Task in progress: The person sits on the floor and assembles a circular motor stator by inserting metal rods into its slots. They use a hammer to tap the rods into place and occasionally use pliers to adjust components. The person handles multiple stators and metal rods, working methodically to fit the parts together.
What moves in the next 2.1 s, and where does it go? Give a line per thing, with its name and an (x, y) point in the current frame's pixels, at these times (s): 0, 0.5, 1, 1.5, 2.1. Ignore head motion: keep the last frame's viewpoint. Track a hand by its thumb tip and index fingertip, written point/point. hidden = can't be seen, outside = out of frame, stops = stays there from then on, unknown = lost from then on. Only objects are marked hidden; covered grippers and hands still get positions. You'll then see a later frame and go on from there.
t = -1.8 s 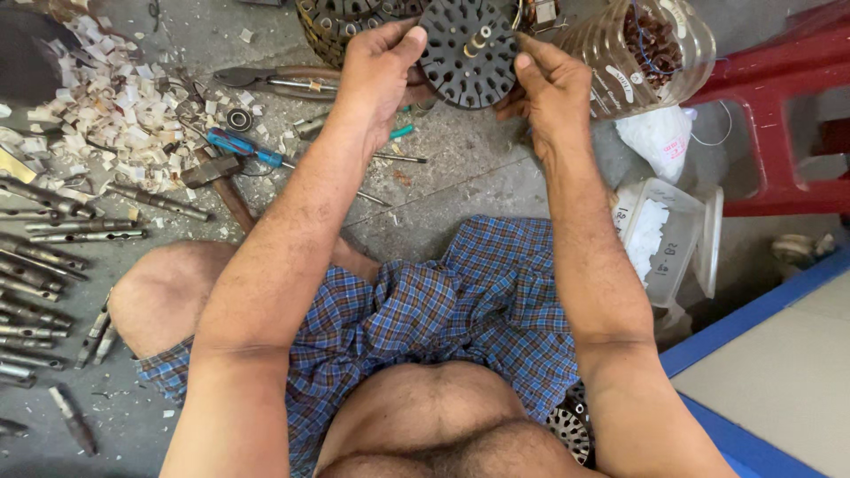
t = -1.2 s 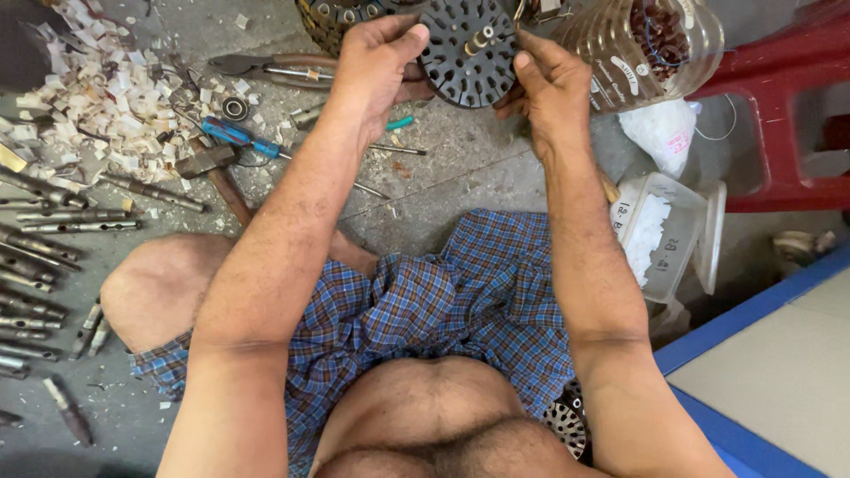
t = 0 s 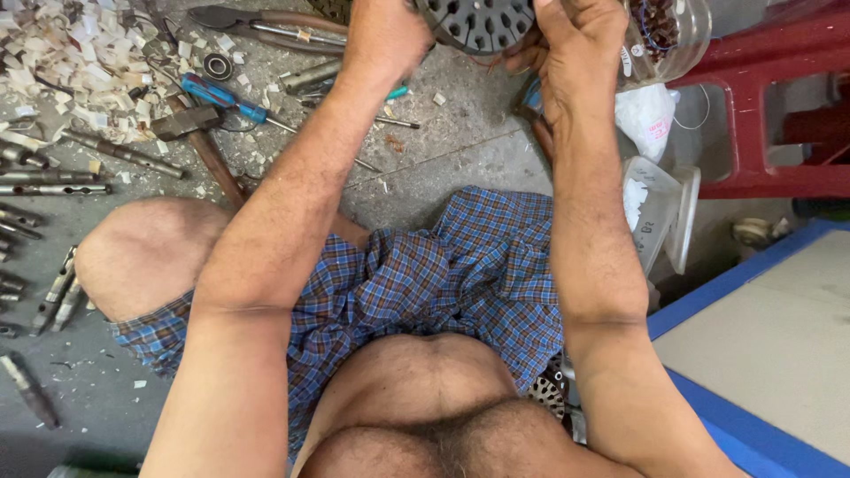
round slotted motor stator with shaft: (478, 16) (526, 52) (513, 131) (496, 111) (501, 109)
left hand: (437, 20)/outside (473, 52)/(472, 27) (493, 143)/(493, 69) (473, 120)/(470, 54) (470, 126)/(476, 65)
right hand: outside (594, 32)/(590, 5) (553, 142)/(553, 119) (533, 124)/(531, 104) (541, 121)/(536, 103)

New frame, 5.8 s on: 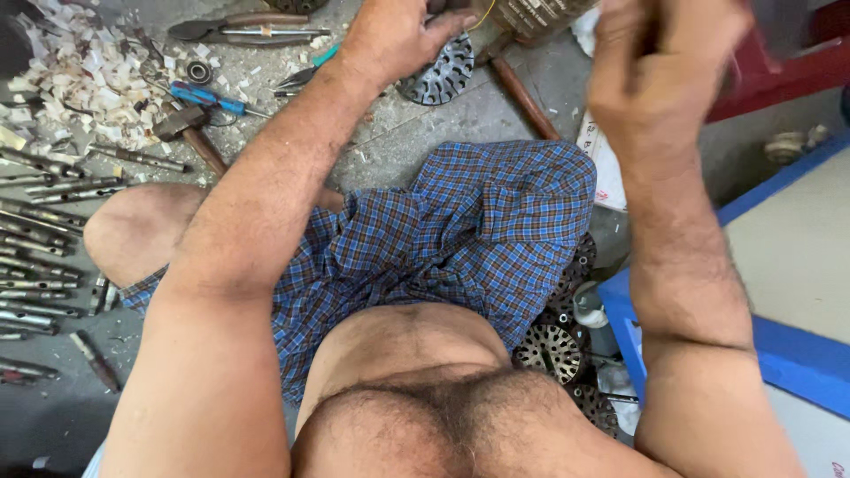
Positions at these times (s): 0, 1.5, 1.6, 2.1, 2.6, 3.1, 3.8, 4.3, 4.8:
round slotted motor stator with shaft: (438, 69) (438, 69) (438, 69) (438, 69) (451, 41) (467, 94) (430, 200) (357, 225) (383, 235)
blue-headed hammer with light wooden handle: (757, 33) (543, 110) (532, 108) (515, 100) (509, 83) (501, 107) stops
thick steel driver sleeve: hidden outside (317, 34) (292, 88) (294, 101) stops
left hand: (472, 23)/(456, 5) (351, 18)/outside (337, 49)/(314, 15) (322, 69)/(326, 56) (460, 103)/outside (519, 183)/outside (470, 285)/(418, 162) (264, 246)/(321, 178) (314, 256)/(379, 215)
right hand: (608, 7)/(608, 10) (516, 108)/(527, 67) (509, 109)/(514, 70) (498, 98)/(501, 66) (490, 100)/(496, 77) (454, 123)/(472, 78) (424, 210)/(437, 194) (414, 282)/(418, 248) (412, 261)/(416, 236)

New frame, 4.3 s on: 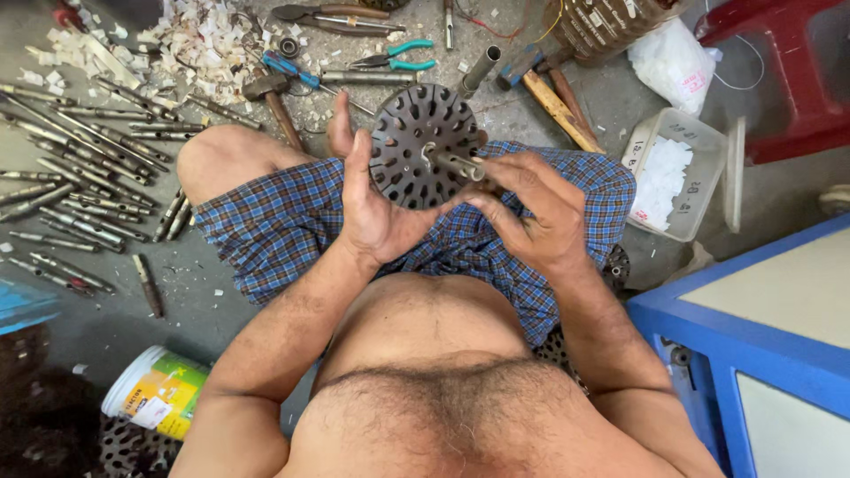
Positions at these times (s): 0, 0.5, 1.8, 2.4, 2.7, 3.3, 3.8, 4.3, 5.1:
round slotted motor stator with shaft: (424, 147) (441, 169) (453, 209) (462, 204) (463, 206) (444, 187) (448, 179) (442, 175) (446, 170)
left hand: (352, 125)/(408, 85) (386, 155)/(448, 135) (416, 175)/(455, 186) (411, 167)/(451, 187) (424, 173)/(453, 187) (431, 175)/(435, 174) (436, 173)/(438, 167) (435, 170)/(436, 163) (420, 161)/(430, 156)
right hand: (469, 197)/(481, 160) (467, 188)/(476, 161) (458, 227)/(465, 202) (478, 211)/(486, 191) (471, 213)/(489, 194) (462, 215)/(463, 182) (456, 188)/(463, 170) (453, 178)/(459, 162) (450, 181)/(457, 160)

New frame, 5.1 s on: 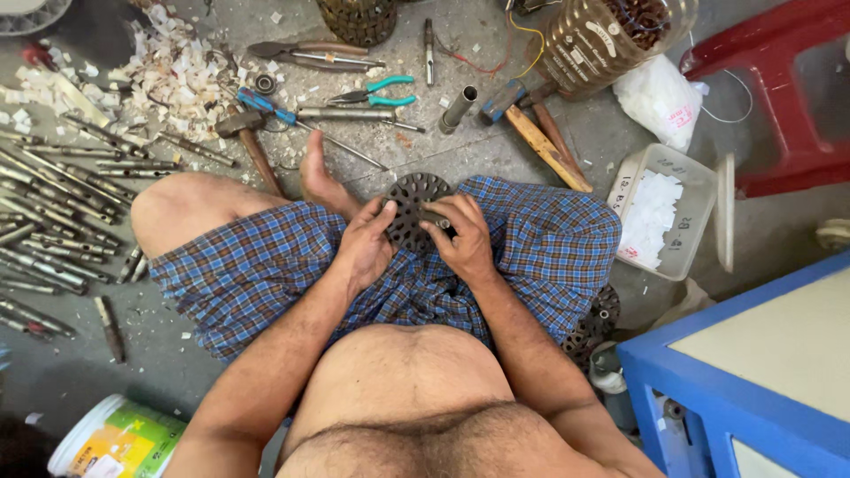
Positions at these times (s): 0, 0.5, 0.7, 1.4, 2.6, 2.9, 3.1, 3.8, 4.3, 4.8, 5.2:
right hand: (420, 225)/(426, 204) (410, 227)/(427, 190) (412, 226)/(428, 193) (416, 224)/(427, 206) (422, 226)/(445, 168) (417, 228)/(441, 171) (416, 229)/(433, 172) (419, 229)/(431, 175) (417, 229)/(426, 173) (418, 228)/(428, 185) (415, 226)/(423, 190)

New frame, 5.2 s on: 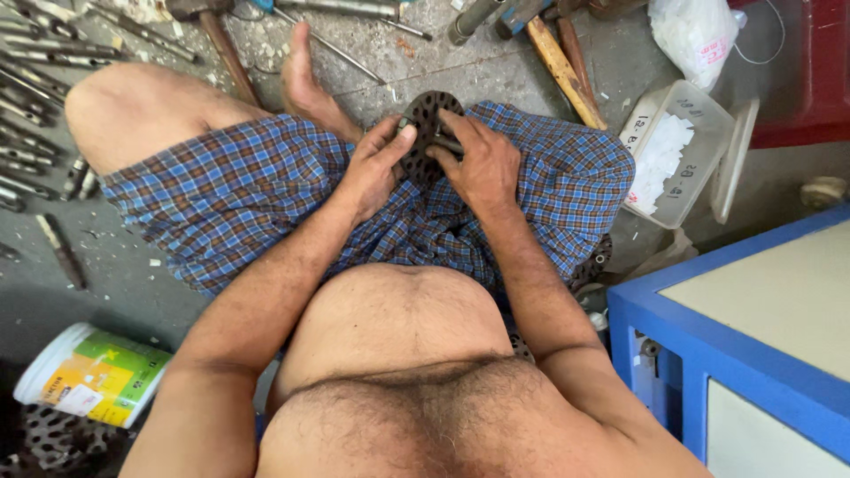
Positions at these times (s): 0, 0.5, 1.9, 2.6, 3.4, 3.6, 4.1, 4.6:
round slotted motor stator with shaft: (429, 135) (445, 134) (594, 232) (642, 360) hidden hidden hidden hidden
left hand: (407, 129)/(422, 120) (422, 141)/(431, 128) (482, 184)/(492, 161) (488, 169)/(487, 153) (442, 227)/(440, 210) (453, 264)/(457, 244) (414, 228)/(419, 203) (70, 211)/(13, 204)
right hand: (428, 150)/(444, 108) (452, 158)/(458, 142) (589, 253)/(607, 243) (647, 375)/(664, 381) (543, 230)/(564, 197) (521, 184)/(510, 164) (499, 199)/(488, 183) (372, 77)/(355, 66)

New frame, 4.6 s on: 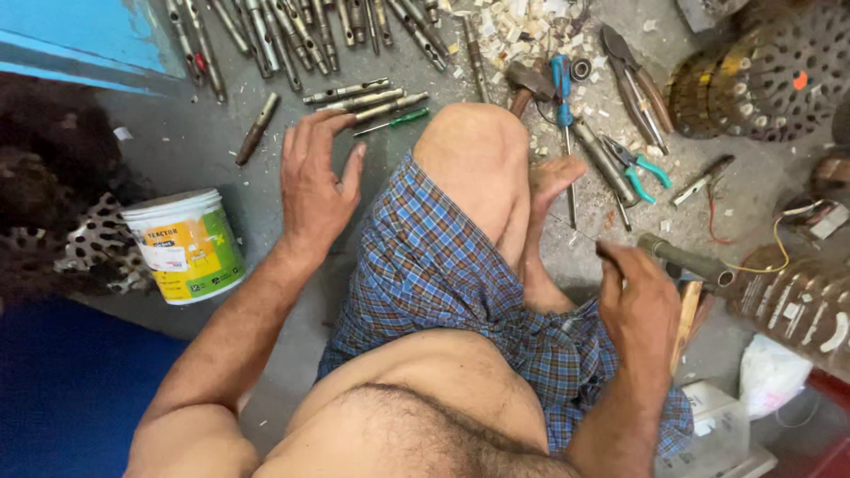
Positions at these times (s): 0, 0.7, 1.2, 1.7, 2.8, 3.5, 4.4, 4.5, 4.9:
dark steel shaft rod: (474, 60) (474, 60) (492, 83) (433, 98) (441, 72) stops
left hand: (365, 148)/(351, 117) (379, 161)/(361, 125) (385, 163)/(367, 128) (389, 163)/(372, 130) (391, 160)/(374, 128) (393, 158)/(375, 124) stops
right hand: (606, 268)/(602, 251) (495, 72)/(507, 15) (496, 90)/(488, 64) (442, 90)/(432, 70) (413, 19)/outside outside (397, 12)/outside (400, 8)/outside (389, 44)/(376, 24)

